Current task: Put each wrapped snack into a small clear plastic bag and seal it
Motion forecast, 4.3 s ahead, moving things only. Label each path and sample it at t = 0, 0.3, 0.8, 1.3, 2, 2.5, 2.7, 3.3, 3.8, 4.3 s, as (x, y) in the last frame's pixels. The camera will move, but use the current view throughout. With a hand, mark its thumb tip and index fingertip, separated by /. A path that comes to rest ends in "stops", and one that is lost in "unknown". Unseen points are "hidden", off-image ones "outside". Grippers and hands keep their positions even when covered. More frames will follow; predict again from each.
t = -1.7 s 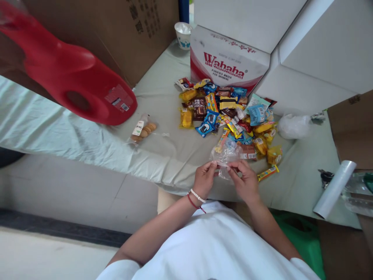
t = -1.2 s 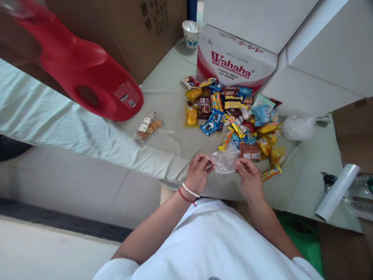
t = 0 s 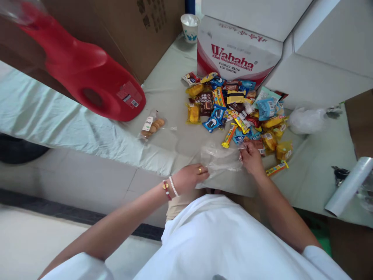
clear plastic wrap: (221, 159) (221, 166) (217, 164) (212, 166) (210, 164) (212, 167) (210, 167) (206, 169) (209, 170) (210, 165)
blue cookie packet: (214, 120) (214, 120) (214, 120) (214, 120) (207, 123) (207, 154) (208, 157) stops
left hand: (202, 178)/(210, 179) (201, 165)/(205, 159) (208, 173)/(208, 146) (200, 176)/(203, 146) (199, 177)/(203, 146) (200, 178)/(199, 148) (198, 171)/(195, 146) (184, 159)/(187, 147) (184, 184)/(198, 166) (184, 147)/(185, 154)
right hand: (238, 147)/(240, 149) (238, 149)/(239, 150) (235, 159)/(230, 153) (222, 117)/(212, 115) (215, 127)/(208, 121) (213, 164)/(213, 153) (209, 167)/(210, 153) (223, 179)/(219, 178) (224, 177)/(223, 158) (233, 153)/(231, 155)

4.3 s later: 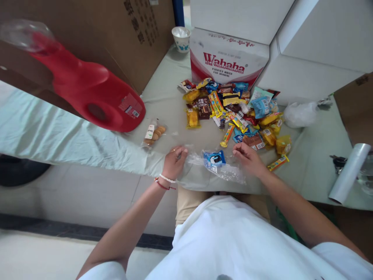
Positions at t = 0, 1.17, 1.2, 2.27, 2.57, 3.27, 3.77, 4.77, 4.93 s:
clear plastic wrap: (214, 165) (211, 158) (211, 157) (212, 152) (211, 150) (200, 150) (204, 153) (198, 147) (199, 147)
blue cookie packet: (214, 159) (214, 159) (214, 159) (214, 159) (214, 159) (203, 155) (204, 156) (199, 147) (198, 146)
left hand: (187, 150)/(189, 156) (191, 150)/(186, 151) (191, 150)/(186, 151) (199, 139)/(197, 137) (197, 136)/(196, 140) (193, 139)/(194, 139) (200, 148)/(190, 147) (187, 150)/(188, 151) (189, 144)/(189, 145)
right hand: (235, 150)/(233, 153) (201, 139)/(204, 141) (201, 139)/(204, 141) (202, 135)/(203, 134) (214, 136)/(213, 137) (208, 155)/(203, 155) (214, 149)/(211, 151) (213, 151)/(206, 150) (213, 148)/(205, 150)

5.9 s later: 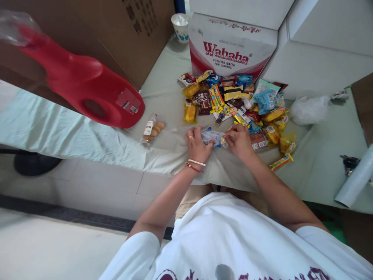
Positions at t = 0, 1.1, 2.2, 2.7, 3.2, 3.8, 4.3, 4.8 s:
clear plastic wrap: (214, 138) (212, 154) (351, 130) (346, 111) (342, 93) stops
blue cookie packet: (212, 138) (212, 154) (351, 130) (346, 111) (342, 93) stops
clear plastic wrap: hidden hidden hidden hidden hidden (343, 76) (224, 162) (224, 160)
left hand: (212, 140)/(205, 129) (216, 153)/(208, 145) (197, 160)/(197, 158) unknown
right hand: (224, 136)/(224, 136) (221, 152)/(219, 151) (354, 124)/(359, 128) unknown

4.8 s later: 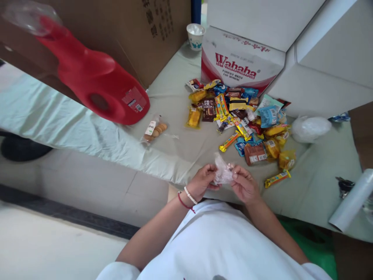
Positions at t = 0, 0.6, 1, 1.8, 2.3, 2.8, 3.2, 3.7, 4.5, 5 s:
bunch of yellow snack bars: (230, 142) (230, 142) (230, 142) (230, 142) (230, 142) (230, 142) (230, 142) (228, 143) (228, 120) (232, 132)
clear plastic wrap: (223, 170) (222, 159) (223, 161) (219, 165) (220, 165) (221, 168) (221, 166) (213, 168) (212, 170) (210, 171)
left hand: (220, 168)/(216, 172) (213, 166)/(212, 169) (209, 170)/(202, 171) (202, 152)/(204, 163) (206, 147)/(212, 142) (204, 157)/(204, 145) (216, 176)/(215, 155) (204, 175)/(202, 158) (201, 168)/(201, 154) (202, 155)/(203, 144)
right hand: (232, 174)/(234, 177) (237, 169)/(234, 169) (240, 154)/(237, 155) (258, 171)/(252, 168) (245, 163)/(242, 154) (233, 156)/(236, 157) (236, 167)/(231, 157) (239, 142)/(227, 140) (234, 126)/(232, 120) (231, 141)/(232, 136)

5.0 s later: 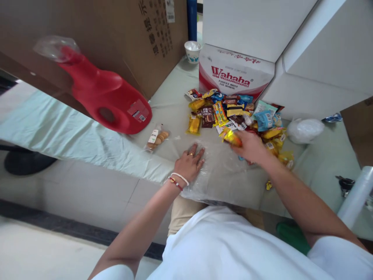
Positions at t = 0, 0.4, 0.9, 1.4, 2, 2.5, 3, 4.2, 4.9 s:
bunch of yellow snack bars: (230, 137) (211, 172) (215, 167) (215, 167) (215, 167) (215, 167) (210, 164) (216, 161) (209, 159)
clear plastic wrap: (211, 175) (208, 180) (209, 179) (208, 169) (211, 164) (212, 160) (203, 158) (215, 160) (209, 157)
left hand: (203, 160)/(203, 149) (200, 160)/(202, 149) (194, 161)/(196, 155) (180, 165)/(194, 153) (191, 156)/(188, 157) (196, 154)/(188, 142) (189, 155)/(193, 150) (211, 168)/(216, 163) (214, 170)/(219, 167)
right hand: (230, 145)/(231, 140) (214, 177)/(213, 163) (230, 205)/(223, 195) (229, 155)/(230, 160) (235, 155)/(235, 157) (214, 146)/(212, 145) (218, 169)/(208, 168) (220, 169)/(213, 166) (218, 158)/(216, 160)

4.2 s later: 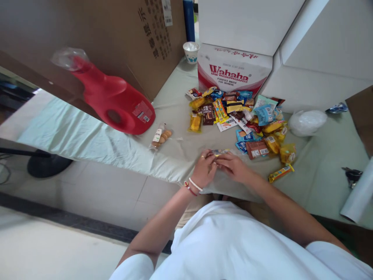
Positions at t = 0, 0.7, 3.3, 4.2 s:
bunch of yellow snack bars: (218, 156) (211, 154) (337, 109) (337, 109)
clear plastic wrap: (217, 156) (211, 153) (337, 109) (337, 109)
left hand: (213, 163)/(218, 158) (216, 165)/(221, 162) (199, 172)/(203, 167) (221, 162)/(224, 154)
right hand: (222, 164)/(215, 161) (220, 153)/(218, 156) (355, 106)/(348, 106) (263, 160)/(257, 159)

